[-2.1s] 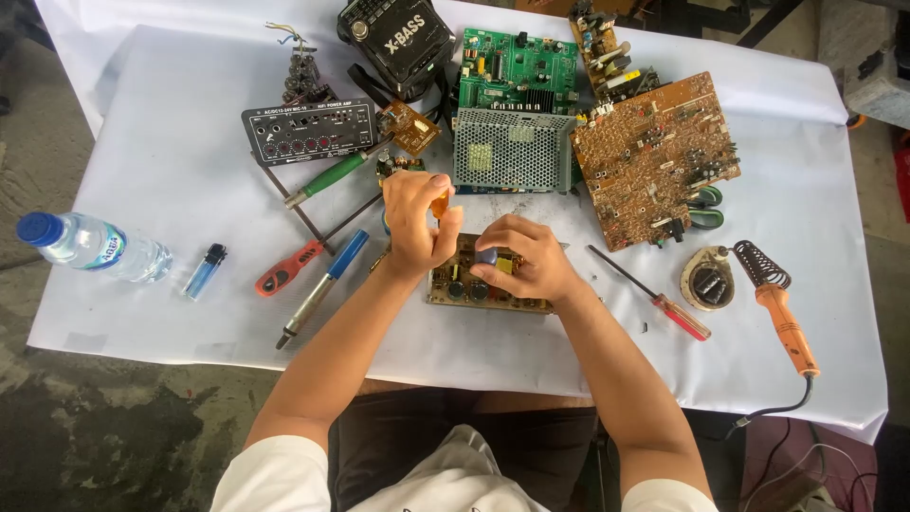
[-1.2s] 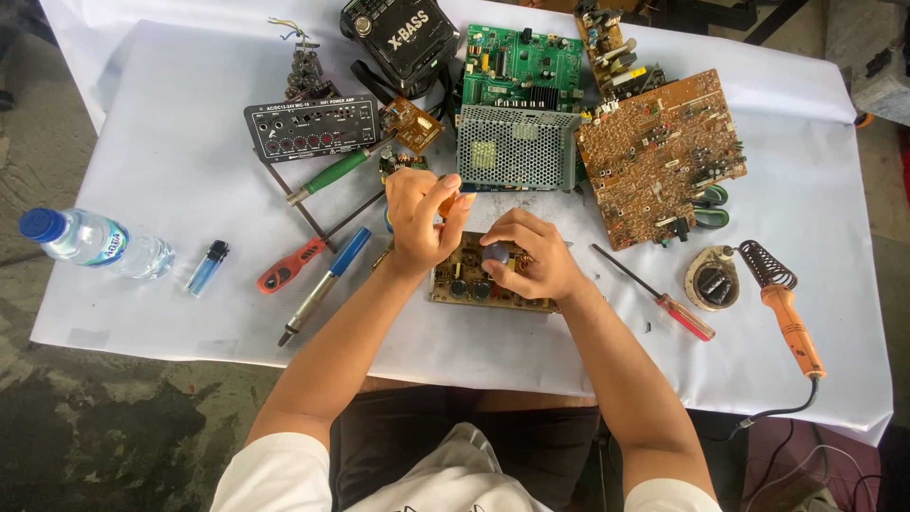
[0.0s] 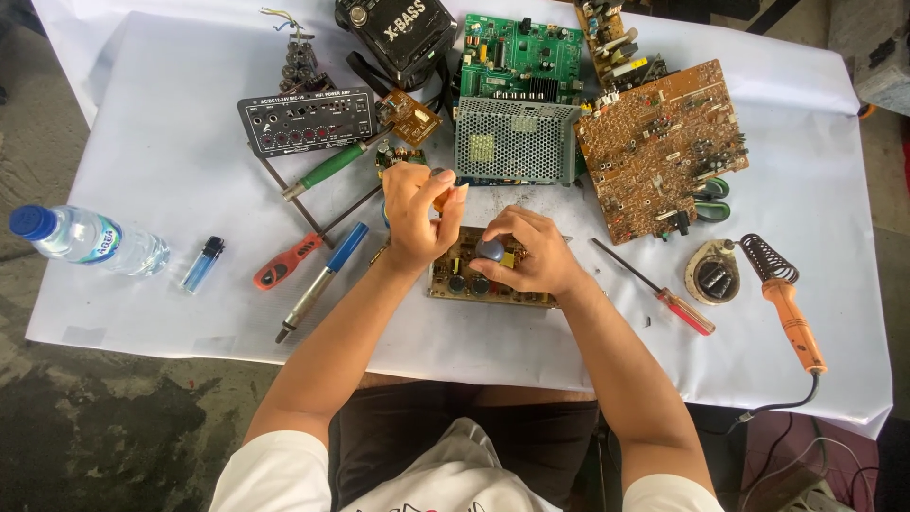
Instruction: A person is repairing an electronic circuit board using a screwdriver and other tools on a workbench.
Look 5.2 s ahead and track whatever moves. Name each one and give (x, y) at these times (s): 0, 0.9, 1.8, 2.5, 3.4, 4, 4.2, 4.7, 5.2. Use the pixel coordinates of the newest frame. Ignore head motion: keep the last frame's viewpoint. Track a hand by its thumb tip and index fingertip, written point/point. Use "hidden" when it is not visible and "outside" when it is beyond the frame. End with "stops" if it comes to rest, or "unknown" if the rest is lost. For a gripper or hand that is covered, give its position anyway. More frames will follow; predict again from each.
orange-handled screwdriver: (437, 208) (473, 237) (471, 233) (469, 223) (468, 213) stops
dark blue-handled screwdriver: (491, 249) (561, 227) (563, 226) (536, 249) (534, 259) stops
left hand: (455, 187)/(453, 172) (480, 251)/(476, 224) (491, 252)/(473, 215) (465, 233)/(470, 197) (485, 230)/(469, 197) stops
right hand: (472, 264)/(484, 239) (544, 217)/(542, 220) (546, 215)/(549, 220) (519, 248)/(522, 251) (518, 276)/(514, 266) (521, 282)/(520, 275) stops

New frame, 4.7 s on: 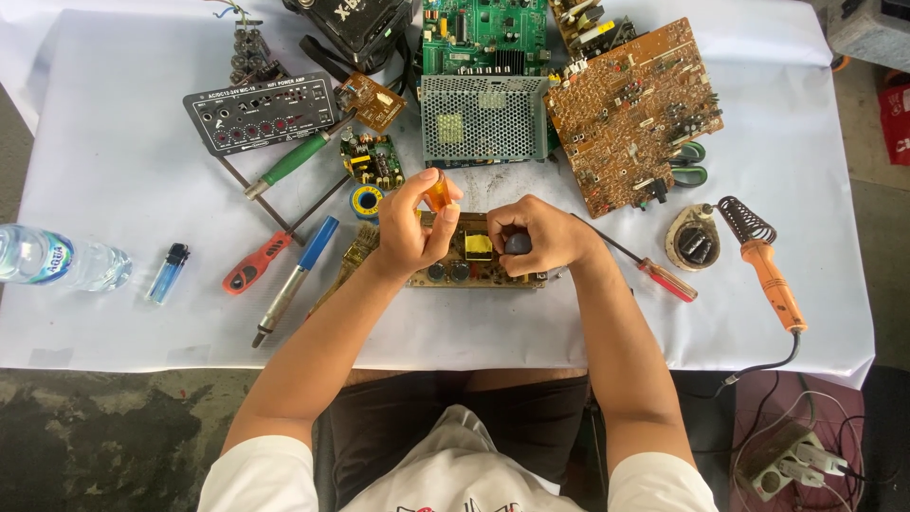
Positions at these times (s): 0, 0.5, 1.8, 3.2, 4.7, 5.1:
dark blue-handled screwdriver: (518, 243) (514, 244) (511, 243) (505, 262) stops

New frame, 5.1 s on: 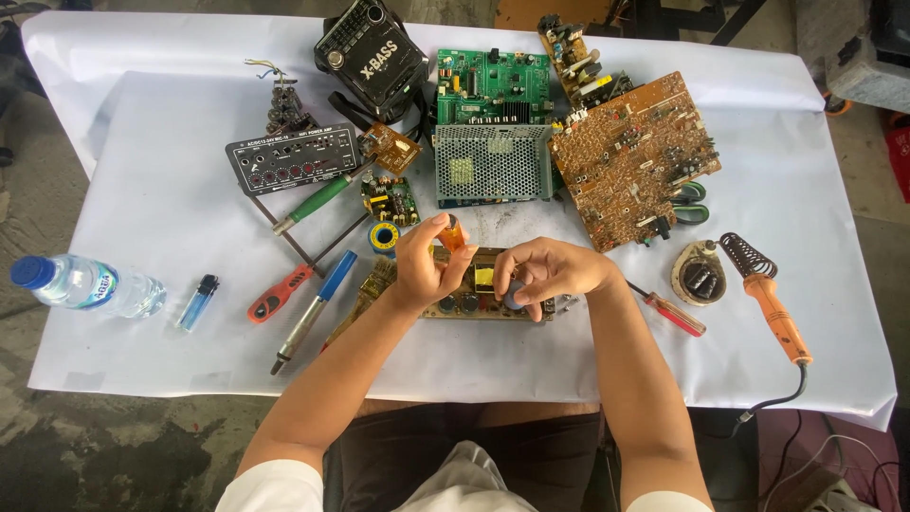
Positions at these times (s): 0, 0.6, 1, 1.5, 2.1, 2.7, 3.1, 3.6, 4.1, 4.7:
right hand: (518, 299)/(500, 295) (517, 303)/(503, 298) (518, 297)/(503, 294) (520, 297)/(503, 295) (522, 286)/(506, 292) stops

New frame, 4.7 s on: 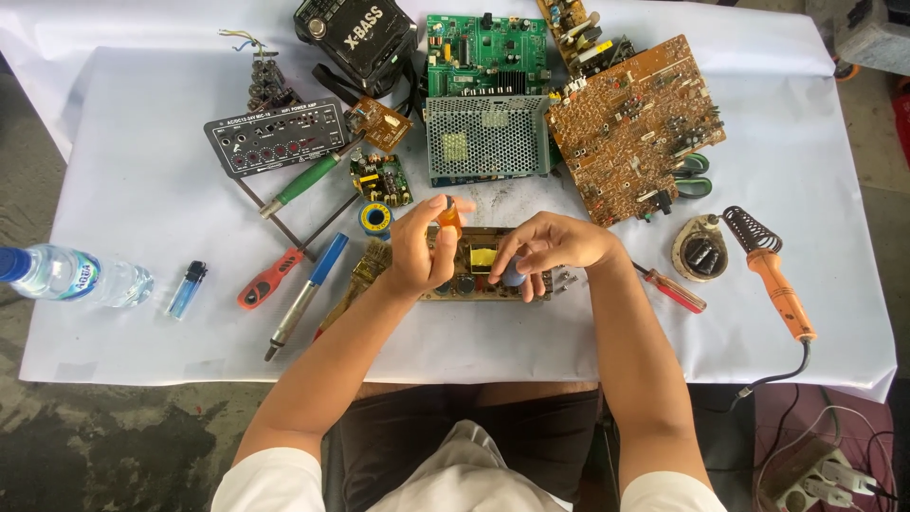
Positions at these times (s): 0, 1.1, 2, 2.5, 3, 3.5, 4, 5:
left hand: (450, 230)/(448, 198) (470, 232)/(445, 205) (467, 233)/(444, 208) (470, 234)/(447, 207) (462, 240)/(447, 205) (448, 232)/(450, 202) (459, 228)/(448, 199) (457, 236)/(445, 210)

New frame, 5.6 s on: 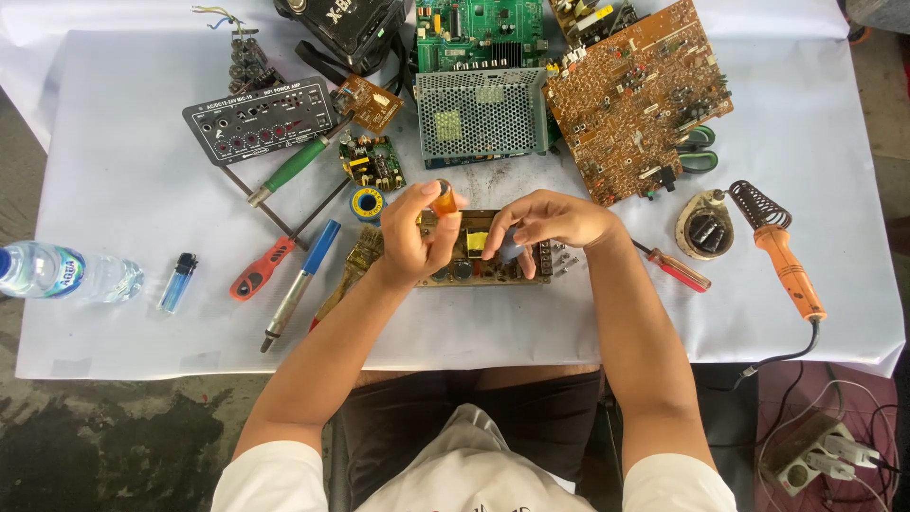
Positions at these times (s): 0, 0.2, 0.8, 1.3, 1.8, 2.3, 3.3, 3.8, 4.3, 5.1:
orange-handled screwdriver: (442, 201) (442, 212) (443, 220) (453, 222) (451, 211) (451, 211) (440, 215) stops
left hand: (455, 213)/(441, 183) (461, 225)/(444, 199) (455, 238)/(442, 208) (454, 239)/(453, 197) (460, 224)/(456, 194) (459, 221)/(459, 191) (467, 215)/(439, 194) (464, 218)/(434, 190) stops
right hand: (513, 237)/(491, 248) (513, 256)/(495, 246) (510, 246)/(495, 242) (512, 256)/(500, 256) (515, 263)/(502, 256) (513, 259)/(499, 247) (511, 261)/(500, 252) (508, 261)/(500, 253) (510, 267)/(492, 258) (509, 253)/(490, 249)

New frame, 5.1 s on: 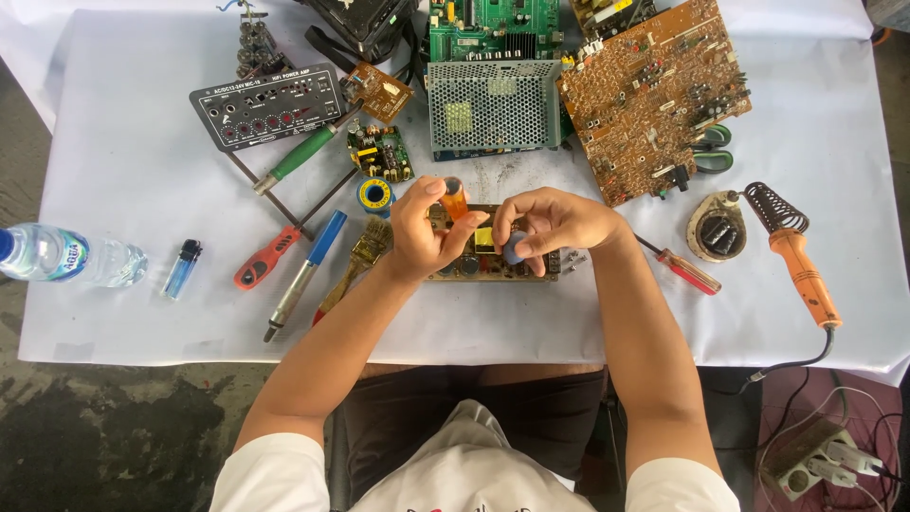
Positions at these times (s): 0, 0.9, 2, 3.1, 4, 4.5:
orange-handled screwdriver: (454, 202) (453, 186) (453, 197) (504, 263) (506, 217) (518, 230)
dark blue-handled screwdriver: (516, 247) (539, 194) (552, 186) stops
left hand: (473, 214)/(443, 182) (467, 204)/(458, 168) (472, 207)/(451, 173) (517, 267)/(503, 248) (517, 231)/(507, 192) (506, 234)/(517, 210)
right hand: (519, 250)/(499, 244) (547, 173)/(523, 184) (553, 137)/(531, 189) (552, 137)/(536, 191) (549, 138)/(535, 192) (540, 139)/(529, 192)

